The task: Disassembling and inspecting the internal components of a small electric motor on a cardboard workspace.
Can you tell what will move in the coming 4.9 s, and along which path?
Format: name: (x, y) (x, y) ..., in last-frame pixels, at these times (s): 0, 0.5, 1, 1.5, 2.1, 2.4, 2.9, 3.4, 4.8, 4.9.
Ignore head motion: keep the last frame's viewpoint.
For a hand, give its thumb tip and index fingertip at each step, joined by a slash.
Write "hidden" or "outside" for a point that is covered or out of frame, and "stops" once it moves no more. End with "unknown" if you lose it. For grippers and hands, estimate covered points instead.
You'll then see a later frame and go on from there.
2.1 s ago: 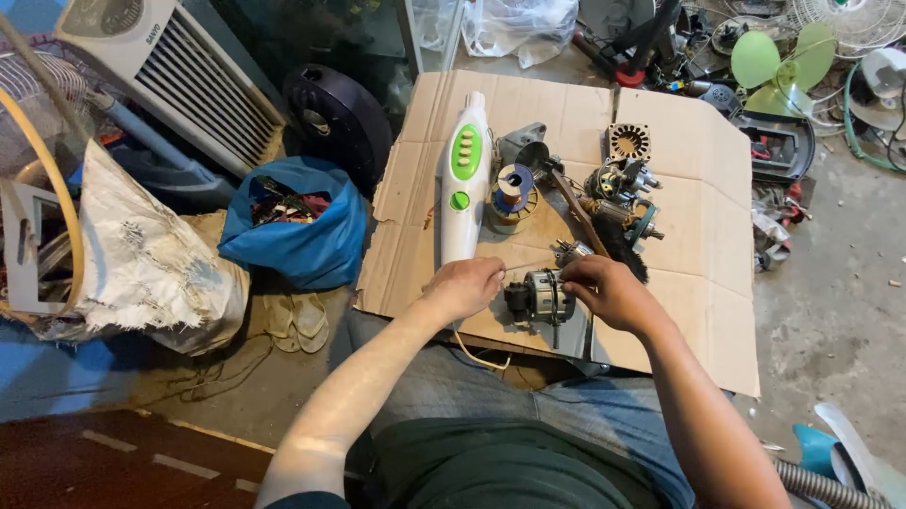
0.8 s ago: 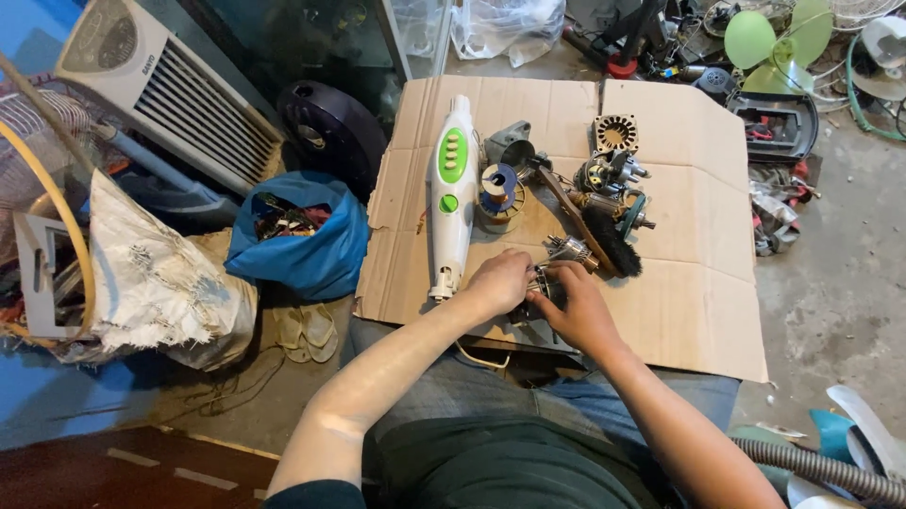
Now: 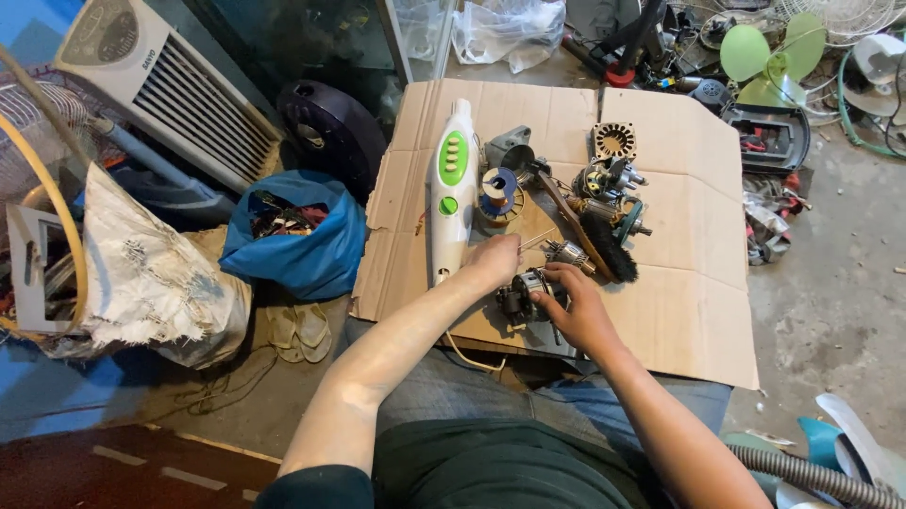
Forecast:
small metal fan motor with black gearbox: (527, 296) (536, 291) (540, 280) (534, 285) (533, 293) (534, 294) (533, 280) (543, 289) (538, 297) (538, 296)
long thin screwdriver with red handle: (532, 242) (545, 272) hidden hidden hidden (558, 267) hidden hidden (592, 302) (592, 301)
left hand: (521, 250)/(515, 257) (525, 319)/(524, 270) (528, 292)/(516, 258) (517, 280)/(514, 271) (526, 303)/(531, 263) (522, 321)/(533, 264) (548, 302)/(513, 270) (539, 315)/(527, 268) (523, 300)/(521, 289) (518, 297)/(517, 291)
right hand: (531, 298)/(541, 277) (529, 313)/(542, 272) (537, 314)/(558, 256) (553, 307)/(546, 255) (555, 295)/(549, 268) (553, 295)/(548, 270) (541, 285)/(543, 274) (570, 266)/(558, 270) (616, 309)/(611, 311) (616, 308)/(612, 311)

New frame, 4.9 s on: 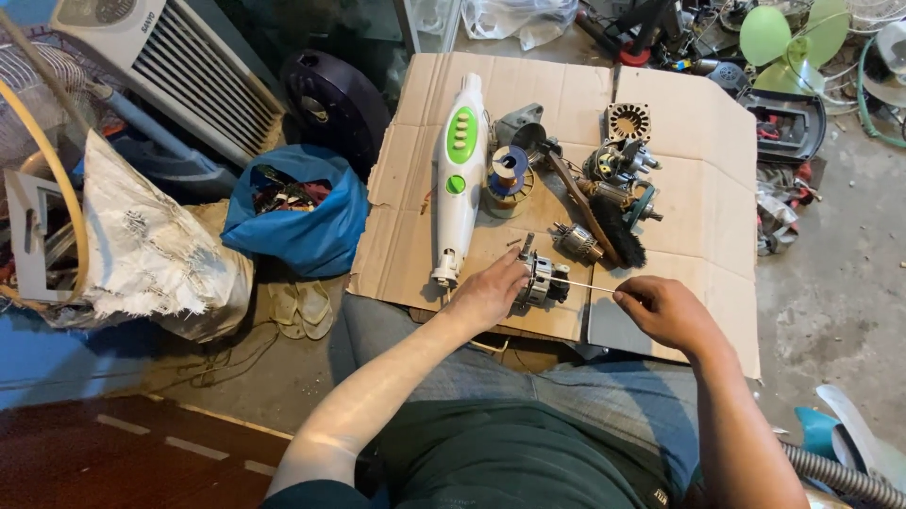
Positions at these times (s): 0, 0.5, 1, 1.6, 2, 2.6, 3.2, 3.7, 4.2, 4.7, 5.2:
right hand: (623, 296)/(619, 299) (620, 299)/(616, 301) (629, 299)/(627, 304) (643, 308)/(636, 309) (642, 299)/(633, 302) (640, 301)/(631, 305) (638, 303)/(640, 291) (624, 316)/(632, 304) (676, 260)/(649, 275) (668, 270)/(668, 254) (638, 312)/(639, 298)

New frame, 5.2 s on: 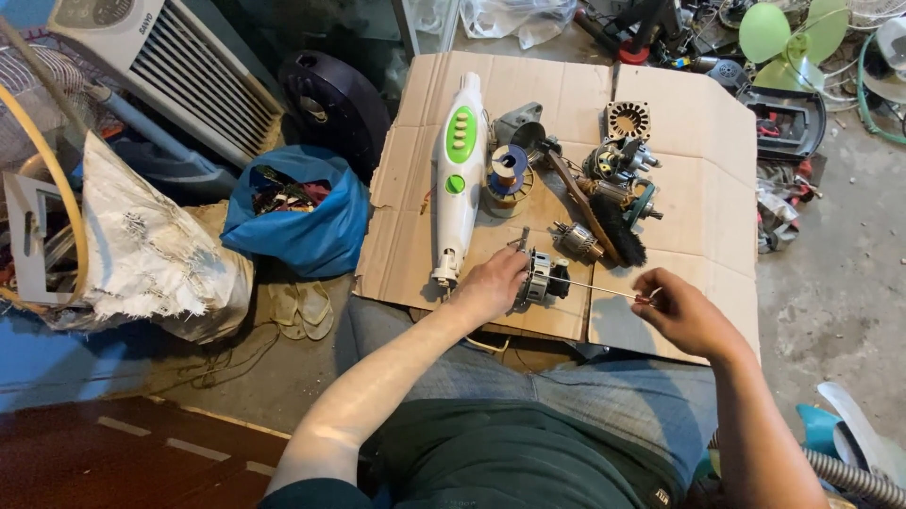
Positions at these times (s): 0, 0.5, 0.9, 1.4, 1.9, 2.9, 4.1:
right hand: (637, 310)/(638, 296) (628, 292)/(627, 282) (620, 290)/(621, 289) (640, 307)/(619, 291) (637, 299)/(636, 293) (628, 309)/(642, 284) (639, 308)/(646, 298)

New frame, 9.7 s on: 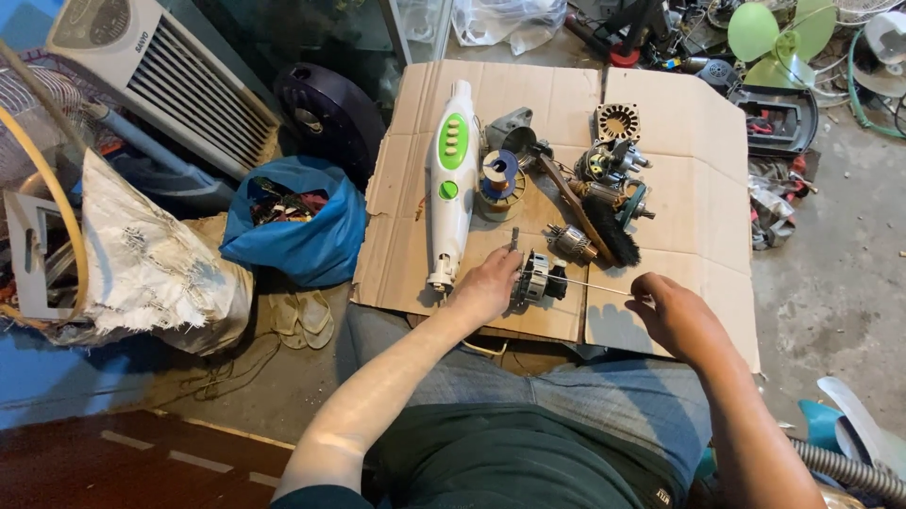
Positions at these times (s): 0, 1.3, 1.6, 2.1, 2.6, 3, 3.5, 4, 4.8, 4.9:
right hand: (633, 307)/(634, 293) (617, 284)/(617, 294) (634, 288)/(639, 296) (634, 292)/(639, 301) (632, 296)/(635, 307) (631, 299)/(626, 311) (637, 306)/(630, 291) (636, 304)/(636, 286) stops

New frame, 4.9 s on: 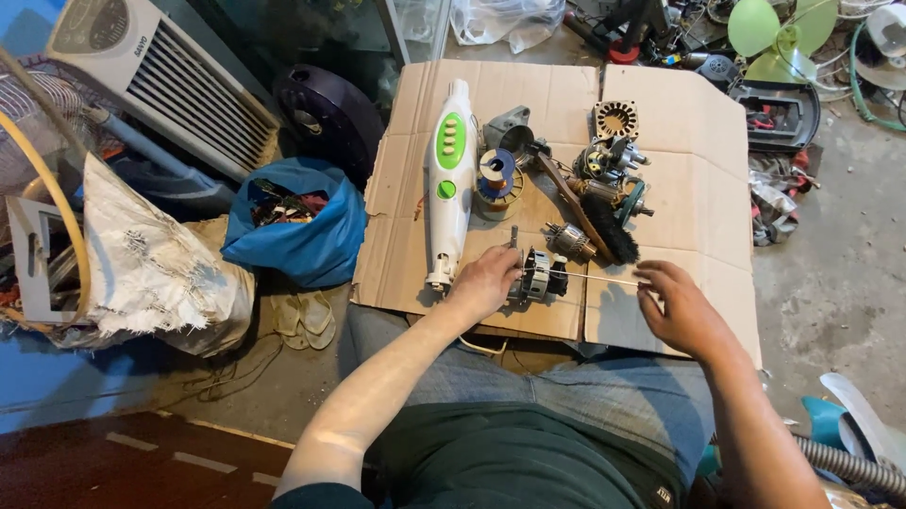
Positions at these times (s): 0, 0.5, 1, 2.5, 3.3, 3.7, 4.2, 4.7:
right hand: (638, 295)/(634, 281) (641, 298)/(628, 286) (626, 310)/(632, 292) (638, 286)/(625, 276) (637, 296)/(647, 291) (636, 295)/(642, 286) (634, 298)/(636, 284) (637, 289)/(633, 290)

